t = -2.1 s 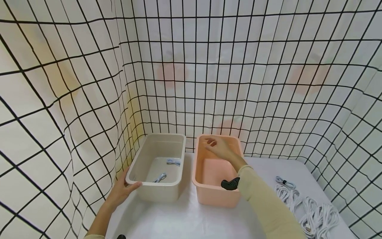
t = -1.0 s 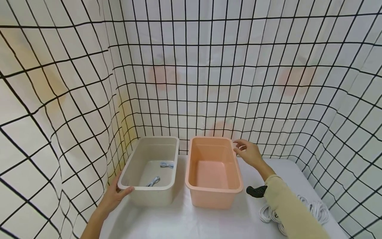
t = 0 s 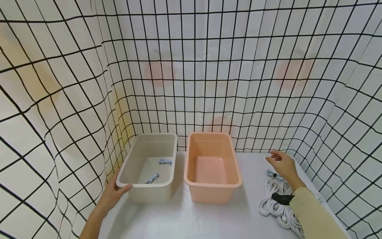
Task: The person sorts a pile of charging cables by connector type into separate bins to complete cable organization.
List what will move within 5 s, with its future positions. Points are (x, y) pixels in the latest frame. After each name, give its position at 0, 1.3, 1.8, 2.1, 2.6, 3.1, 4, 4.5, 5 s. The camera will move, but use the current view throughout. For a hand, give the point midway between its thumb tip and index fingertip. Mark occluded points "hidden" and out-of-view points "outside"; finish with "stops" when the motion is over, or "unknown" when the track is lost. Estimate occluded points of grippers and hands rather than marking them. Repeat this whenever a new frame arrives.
small blue cable with black strap: (275, 175) (273, 176) (274, 171) (275, 169) (274, 160) (270, 156) (251, 139) (232, 135) (212, 133)
right hand: (270, 154) (282, 176) (284, 171) (284, 169) (283, 160) (279, 156) (260, 138) (240, 133) (219, 130)

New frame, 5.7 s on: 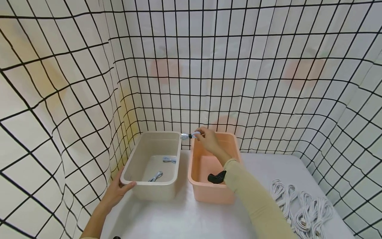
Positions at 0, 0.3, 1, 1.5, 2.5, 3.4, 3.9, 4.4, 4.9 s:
small blue cable with black strap: (190, 136) (174, 134) (154, 166) stops
left hand: (135, 172) (135, 172) (136, 171) (134, 172) (137, 165) (150, 161) (158, 161) (164, 160) (171, 159)
right hand: (198, 133) (181, 131) (180, 138) (180, 140) (182, 139) (190, 138) (198, 138) (203, 139) (210, 139)

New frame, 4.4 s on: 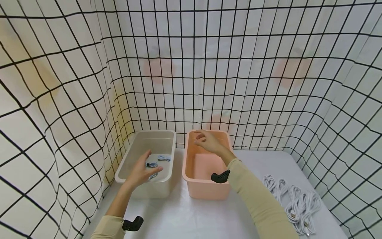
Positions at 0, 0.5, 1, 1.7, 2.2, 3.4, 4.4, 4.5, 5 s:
left hand: (159, 158) (165, 157) (177, 157) (194, 165) stops
right hand: (197, 136) (203, 137) (212, 138) (228, 144) (237, 150) (270, 180) (280, 197) stops

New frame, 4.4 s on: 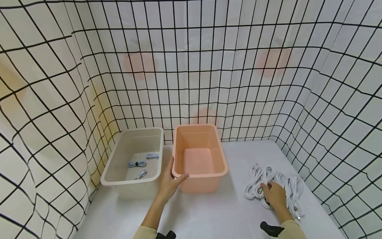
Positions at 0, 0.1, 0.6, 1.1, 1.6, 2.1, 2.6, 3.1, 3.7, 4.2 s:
coiled white cable: (264, 183) (264, 183) (265, 182) (267, 178) (267, 175) (267, 169) (260, 160) (248, 151) (226, 142) (216, 139)
right hand: (267, 184) (267, 185) (268, 184) (272, 179) (273, 177) (272, 169) (266, 159) (255, 150) (233, 142) (223, 139)

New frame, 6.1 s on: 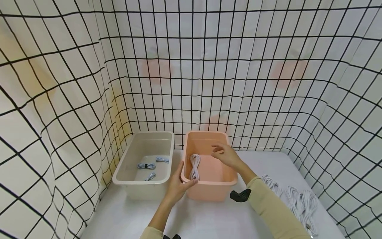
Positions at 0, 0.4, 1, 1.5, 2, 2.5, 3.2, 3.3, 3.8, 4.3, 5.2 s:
coiled white cable: (266, 181) (266, 181) (266, 181) (266, 181) (266, 181) (266, 181) (266, 181) (266, 181) (266, 181) (271, 192) (261, 190)
right hand: (214, 149) (219, 150) (227, 151) (234, 152) (242, 155) (250, 164) (264, 182) (265, 183) (266, 191) (262, 195) (260, 193)

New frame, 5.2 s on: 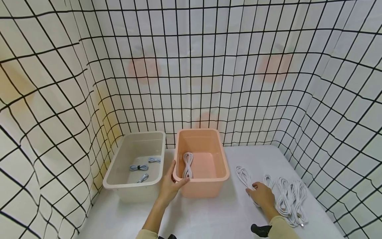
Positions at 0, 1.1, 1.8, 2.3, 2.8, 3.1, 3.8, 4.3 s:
coiled white cable: (249, 185) (254, 171) (251, 155) (237, 146) (224, 142) (216, 141) (197, 166) (197, 166)
right hand: (252, 187) (259, 171) (255, 157) (241, 147) (228, 142) (220, 140) (209, 144) (211, 146)

